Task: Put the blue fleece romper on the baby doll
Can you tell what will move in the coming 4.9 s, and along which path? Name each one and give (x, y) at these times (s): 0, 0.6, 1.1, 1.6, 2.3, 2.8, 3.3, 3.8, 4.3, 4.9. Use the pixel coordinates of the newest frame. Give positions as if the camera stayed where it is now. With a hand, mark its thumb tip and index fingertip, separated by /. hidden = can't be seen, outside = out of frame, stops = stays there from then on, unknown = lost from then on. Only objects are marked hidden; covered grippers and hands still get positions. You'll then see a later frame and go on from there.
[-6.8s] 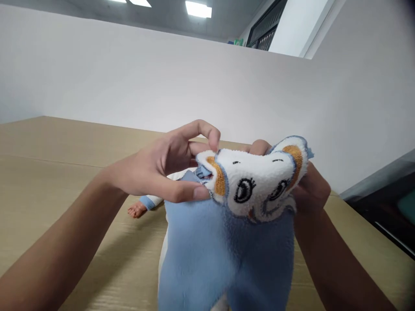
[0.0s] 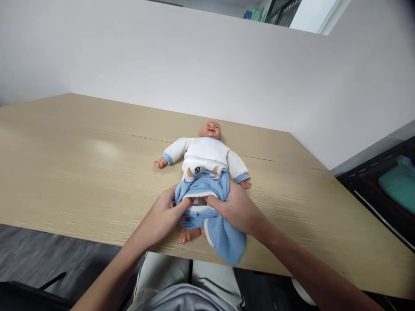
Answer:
blue fleece romper: (211, 207) (207, 186) (202, 215) (196, 221) (200, 197) (203, 193) (207, 196) (211, 198) (219, 196) (217, 200)
left hand: (195, 194)/(195, 196) (196, 175)/(194, 177) (188, 203)/(186, 205) (181, 208)/(180, 214) (178, 187)/(181, 179) (187, 183)/(193, 168) (185, 192)/(189, 176) (215, 188)/(210, 175) (214, 196)/(214, 192) (229, 185)/(232, 189)
right hand: (207, 195)/(206, 184) (206, 174)/(208, 171) (192, 201)/(193, 196) (195, 209)/(192, 193) (200, 201)/(195, 191) (203, 210)/(194, 182) (217, 181)/(211, 176) (227, 176)/(217, 172) (245, 162)/(234, 167) (243, 207)/(227, 201)

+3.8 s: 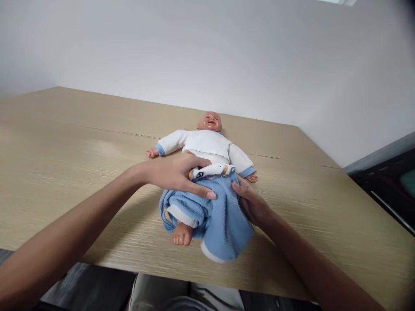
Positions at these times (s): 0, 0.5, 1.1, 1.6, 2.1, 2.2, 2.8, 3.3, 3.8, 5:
blue fleece romper: (211, 209) (221, 207) (218, 213) (220, 214) (216, 202) (216, 202) (215, 202) (209, 228) (208, 230) (207, 198)
left hand: (215, 199)/(210, 180) (214, 210)/(215, 201) (234, 198)/(236, 199) (214, 216)/(235, 207) (196, 223)/(234, 205) (194, 224)/(242, 203) (218, 212)/(237, 201) (202, 225)/(212, 206) (207, 230)/(220, 205) (187, 187)/(188, 183)
right hand: (230, 183)/(218, 176) (252, 166)/(237, 170) (251, 224)/(230, 211) (251, 231)/(230, 220) (244, 209)/(222, 200) (250, 230)/(222, 212) (230, 192)/(225, 185) (222, 245)/(229, 234) (222, 238)/(226, 222) (239, 185)/(231, 181)

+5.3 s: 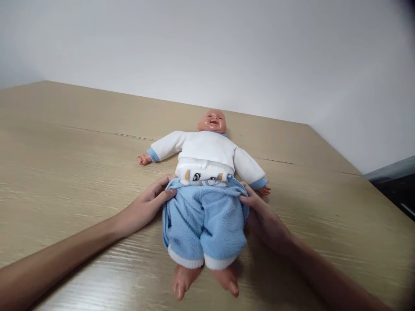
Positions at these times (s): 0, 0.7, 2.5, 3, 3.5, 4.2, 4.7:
blue fleece romper: (206, 216) (202, 202) (204, 205) (205, 200) (208, 204) (206, 203) (202, 203)
left hand: (182, 187)/(180, 193) (186, 159)/(184, 162) (174, 184)/(179, 172) (182, 164)/(185, 166) (177, 167)/(178, 168) (183, 161)/(177, 169) (182, 149)/(182, 159)
right hand: (238, 195)/(235, 194) (231, 168)/(232, 174) (238, 205)/(229, 176) (236, 179)/(235, 189) (237, 183)/(232, 183) (237, 172)/(231, 169) unknown

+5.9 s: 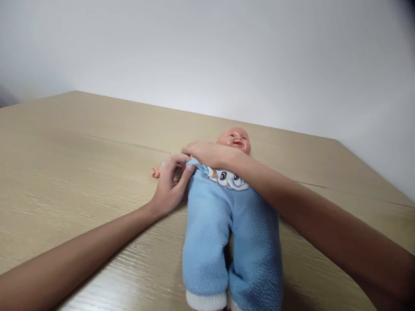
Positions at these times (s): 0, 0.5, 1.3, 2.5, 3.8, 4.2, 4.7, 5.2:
left hand: (192, 165)/(192, 164) (191, 176)/(192, 172) (191, 155)/(187, 161) unknown
right hand: (190, 161)/(186, 162) (208, 151)/(199, 142) (209, 161)/(214, 165) (223, 155)/(223, 157) (228, 162)/(237, 169) (231, 163)/(239, 169) (284, 203)/(285, 188) (298, 222)/(296, 200)

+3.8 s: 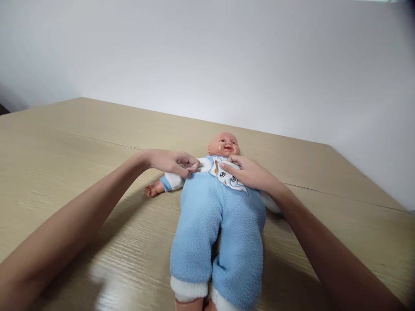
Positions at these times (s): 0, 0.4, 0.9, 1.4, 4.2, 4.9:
blue fleece romper: (220, 220) (220, 220) (218, 221) (217, 223) (214, 220) (213, 224)
left hand: (192, 178)/(187, 170) (193, 187)/(186, 178) (189, 179)/(185, 170) (236, 172)/(244, 170) (244, 166)/(248, 162) (248, 164)/(242, 161)
right hand: (219, 164)/(228, 171) (222, 165)/(230, 171) (272, 203)/(274, 190) (284, 221)/(284, 201) (267, 186)/(255, 182) (285, 202)/(288, 192)

